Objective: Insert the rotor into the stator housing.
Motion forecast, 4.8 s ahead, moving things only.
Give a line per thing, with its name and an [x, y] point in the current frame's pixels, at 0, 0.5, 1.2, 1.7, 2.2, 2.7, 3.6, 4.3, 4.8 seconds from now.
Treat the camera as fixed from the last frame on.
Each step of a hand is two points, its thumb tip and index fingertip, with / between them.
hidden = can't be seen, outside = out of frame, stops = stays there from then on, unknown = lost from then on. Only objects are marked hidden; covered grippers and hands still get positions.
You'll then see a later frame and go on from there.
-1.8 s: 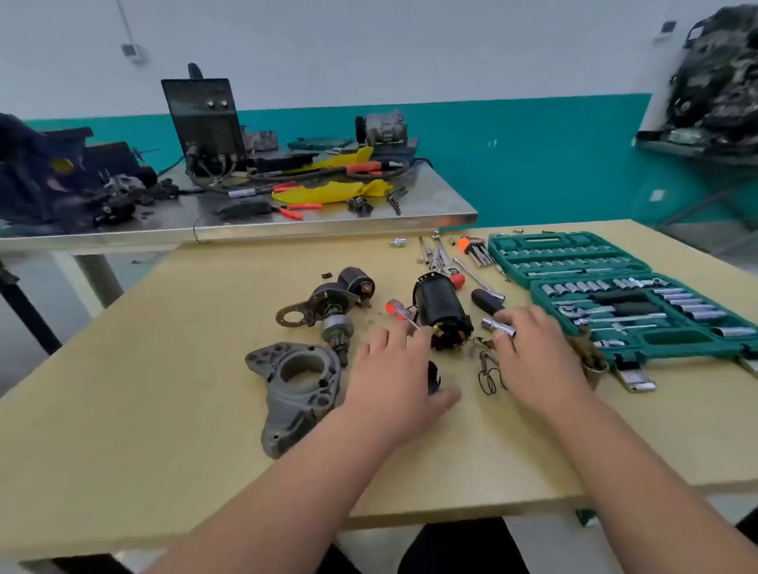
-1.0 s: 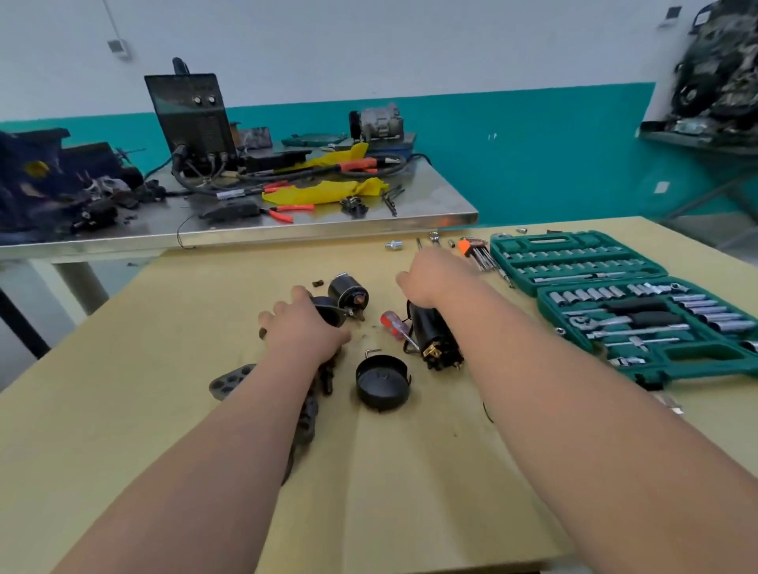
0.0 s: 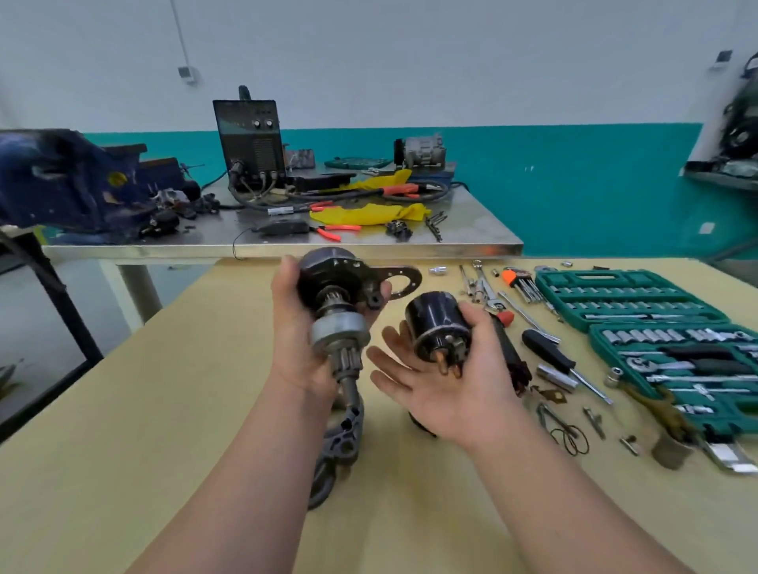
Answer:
starter drive shaft with pinion and mounting plate: [339, 310] [446, 409] [454, 442] [467, 454] [471, 456] [464, 445] [437, 510] [435, 531] [427, 540]
black cylindrical solenoid: [437, 328] [509, 373] [493, 404] [478, 391] [476, 397] [473, 389] [462, 385] [470, 388] [468, 390]
left hand: [306, 258]/[357, 258] [449, 413]/[434, 330] [485, 446]/[444, 374] [497, 462]/[430, 366] [507, 462]/[448, 370] [508, 451]/[432, 366] [430, 457]/[431, 405] [408, 454]/[428, 410] [393, 459]/[436, 420]
right hand: [443, 304]/[391, 329] [527, 349]/[461, 337] [476, 398]/[455, 365] [463, 342]/[451, 358] [430, 350]/[446, 388] [437, 339]/[447, 375] [459, 340]/[441, 378] [476, 358]/[444, 377] [475, 365]/[440, 377]

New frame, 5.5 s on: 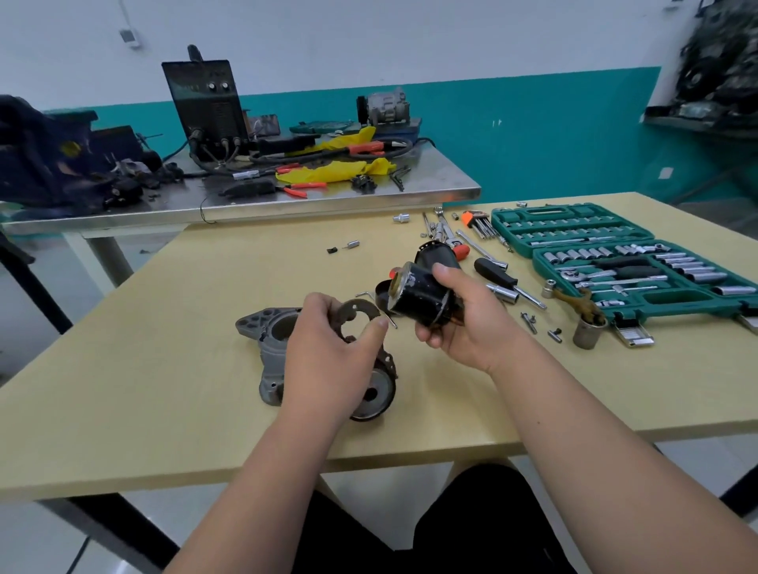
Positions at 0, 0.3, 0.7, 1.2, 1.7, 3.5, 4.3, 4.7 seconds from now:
starter drive shaft with pinion and mounting plate: [370, 379] [379, 383] [395, 373] [386, 374] [418, 356] hidden hidden [402, 330]
black cylindrical solenoid: [422, 295] [438, 315] [423, 314] [401, 311] [416, 301] hidden hidden [401, 280]
left hand: [383, 316]/[350, 320] [356, 305]/[373, 325] [362, 309]/[395, 299] [390, 331]/[368, 300] [432, 329]/[388, 291] unknown
right hand: [425, 271]/[398, 285] [439, 288]/[418, 303] [418, 286]/[407, 306] [388, 276]/[397, 288] [418, 239]/[402, 268] unknown

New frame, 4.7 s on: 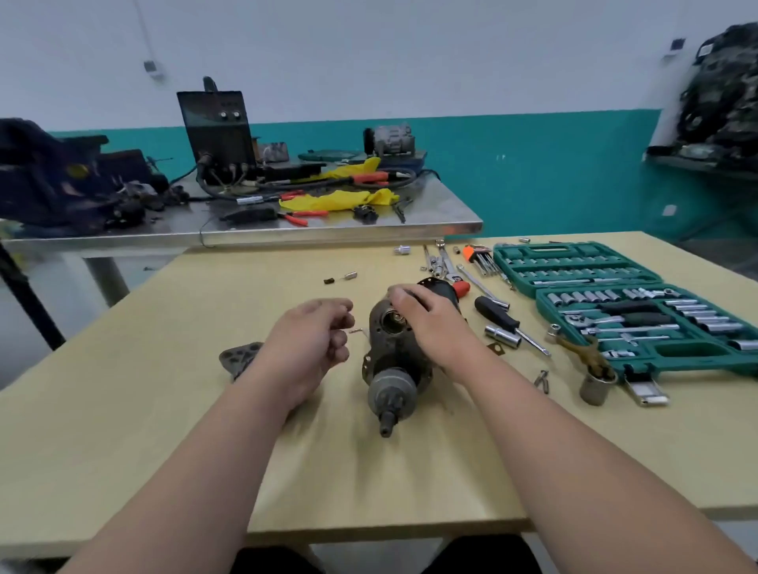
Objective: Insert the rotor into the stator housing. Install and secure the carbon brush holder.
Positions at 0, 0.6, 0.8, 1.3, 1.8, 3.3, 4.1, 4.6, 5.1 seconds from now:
starter drive shaft with pinion and mounting plate: [392, 376] [398, 376] [393, 380] [397, 389] [402, 391] [385, 344] [358, 370] [394, 355] [364, 341]
black cylindrical solenoid: [393, 322] [378, 312] [363, 320] [390, 317] [370, 320] [373, 293] [343, 301] [361, 303] [337, 301]
left hand: [343, 308]/[357, 307] [334, 274]/[352, 280] [343, 293]/[360, 298] [338, 344]/[340, 352] [367, 323]/[363, 269] [385, 285]/[369, 276] [361, 298]/[347, 278] [384, 309]/[364, 279] [348, 330]/[350, 281]
right hand: [387, 287]/[380, 287] [391, 293]/[377, 283] [363, 314]/[361, 294] [388, 318]/[390, 285] [383, 321]/[365, 293] [330, 361]/[318, 349] [418, 303]/[410, 304] [390, 312]/[385, 286] [362, 325]/[363, 302]

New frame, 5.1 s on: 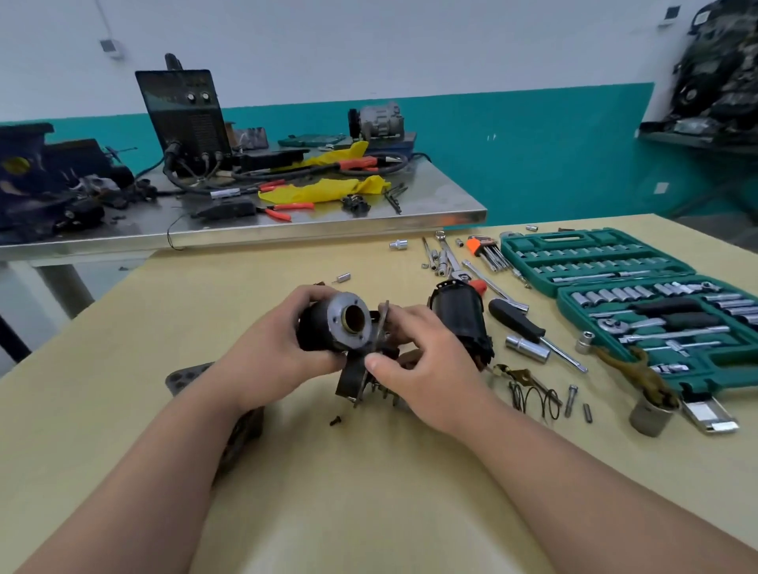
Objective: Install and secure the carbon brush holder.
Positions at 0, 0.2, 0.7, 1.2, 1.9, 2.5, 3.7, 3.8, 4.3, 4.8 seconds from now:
starter drive shaft with pinion and mounting plate: [370, 373] [362, 373] [336, 378] [342, 375] [352, 379] [362, 383] [365, 385] [368, 380] [374, 387] [370, 395]
black cylindrical solenoid: [333, 323] [328, 325] [300, 334] [310, 330] [313, 336] [317, 349] [331, 355] [333, 351] [331, 360] [332, 348]
small dark screw: hidden hidden hidden hidden hidden [365, 356] [365, 347] [374, 344] [378, 332] [368, 348]
left hand: [349, 360]/[348, 297] [343, 369]/[339, 295] [307, 346]/[317, 310] [316, 347]/[316, 300] [358, 351]/[331, 329] [343, 313]/[350, 321] [336, 309]/[347, 336] [335, 308]/[350, 332] [334, 321]/[361, 319] [334, 297]/[340, 320]
right hand: [367, 353]/[365, 323] [360, 360]/[357, 319] [321, 364]/[323, 300] [336, 356]/[331, 299] [322, 372]/[321, 300] [367, 340]/[356, 338] [367, 348]/[353, 348] [376, 340]/[363, 336] [381, 330]/[369, 325] [364, 351]/[367, 345]

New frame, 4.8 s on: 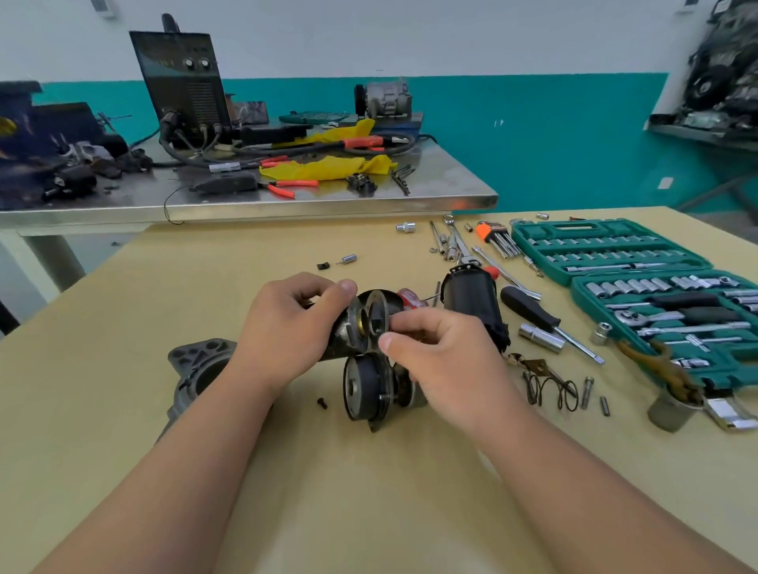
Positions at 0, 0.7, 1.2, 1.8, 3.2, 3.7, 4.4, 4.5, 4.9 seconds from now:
starter drive shaft with pinion and mounting plate: [385, 381] [370, 391] [363, 397] [378, 405] [356, 387] [377, 383] [364, 389] stops
black cylindrical solenoid: [343, 330] [333, 334] [329, 333] [335, 343] [324, 324] [315, 321] [309, 329] [307, 329] [301, 330]
small red-handled screwdriver: [412, 299] [412, 299] [412, 299] [412, 299] hidden [398, 291] [419, 341] stops
small dark screw: [384, 331] [374, 343] [369, 347] [376, 346] [359, 340] hidden hidden hidden [342, 358]
left hand: [347, 276]/[352, 301] [348, 288]/[346, 312] [360, 289]/[347, 314] [379, 312]/[359, 311] [358, 320]/[349, 314] [349, 321]/[340, 315] [339, 321]/[335, 319] [338, 322]/[334, 319] [332, 322]/[326, 319]
right hand: [379, 334]/[384, 329] [371, 345]/[363, 329] [369, 349]/[354, 335] [372, 345]/[370, 339] [357, 346]/[370, 373] [414, 299]/[408, 293] [391, 360]/[404, 317] [392, 357]/[407, 318] [389, 348]/[412, 312]

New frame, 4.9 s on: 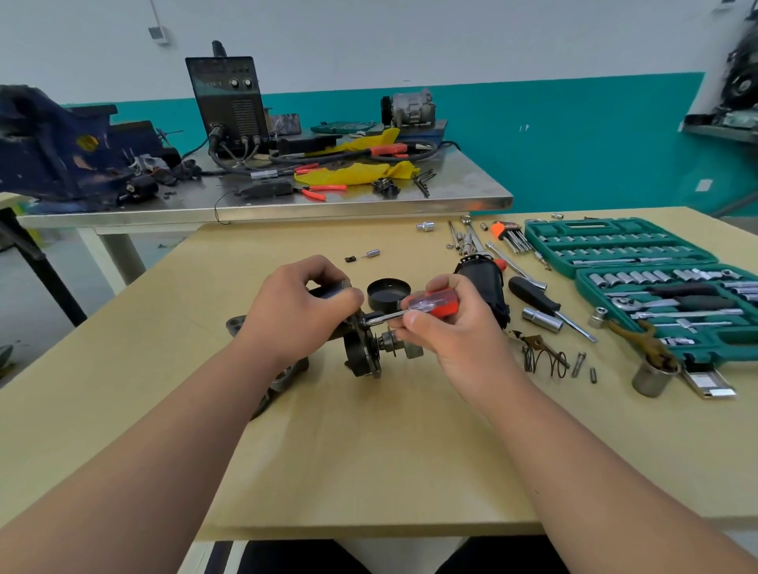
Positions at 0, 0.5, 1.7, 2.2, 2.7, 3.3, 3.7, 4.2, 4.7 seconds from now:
starter drive shaft with pinion and mounting plate: [379, 344] [380, 343] [395, 349] [394, 349] [395, 352] [393, 363] [376, 375] [371, 394] [367, 367]
black cylindrical solenoid: [333, 297] [336, 296] [359, 298] [358, 295] [359, 297] [346, 323] [316, 377] [309, 424] [313, 365]
small red-handled screwdriver: [425, 307] [422, 307] [439, 327] [437, 329] [443, 328] [478, 328] [415, 360] stops
small dark screw: [365, 322] [368, 321] [382, 329] [380, 329] [382, 331] hidden hidden hidden hidden
small dark screw: [347, 363] [347, 363] [347, 363] [347, 363] [347, 363] hidden hidden hidden [365, 320]
left hand: [357, 291]/[352, 290] [361, 290]/[356, 290] [384, 290]/[375, 297] [380, 288]/[371, 300] [383, 292]/[373, 302] [361, 321]/[363, 314] [342, 388]/[338, 346] [333, 428]/[334, 371] [342, 373]/[329, 341]
right hand: [403, 315]/[421, 286] [403, 289]/[408, 301] [437, 291]/[428, 319] [434, 294]/[420, 319] [433, 316]/[427, 316] [470, 308]/[461, 320] [374, 309]/[386, 322] [342, 358]/[369, 350] [368, 310]/[362, 314]

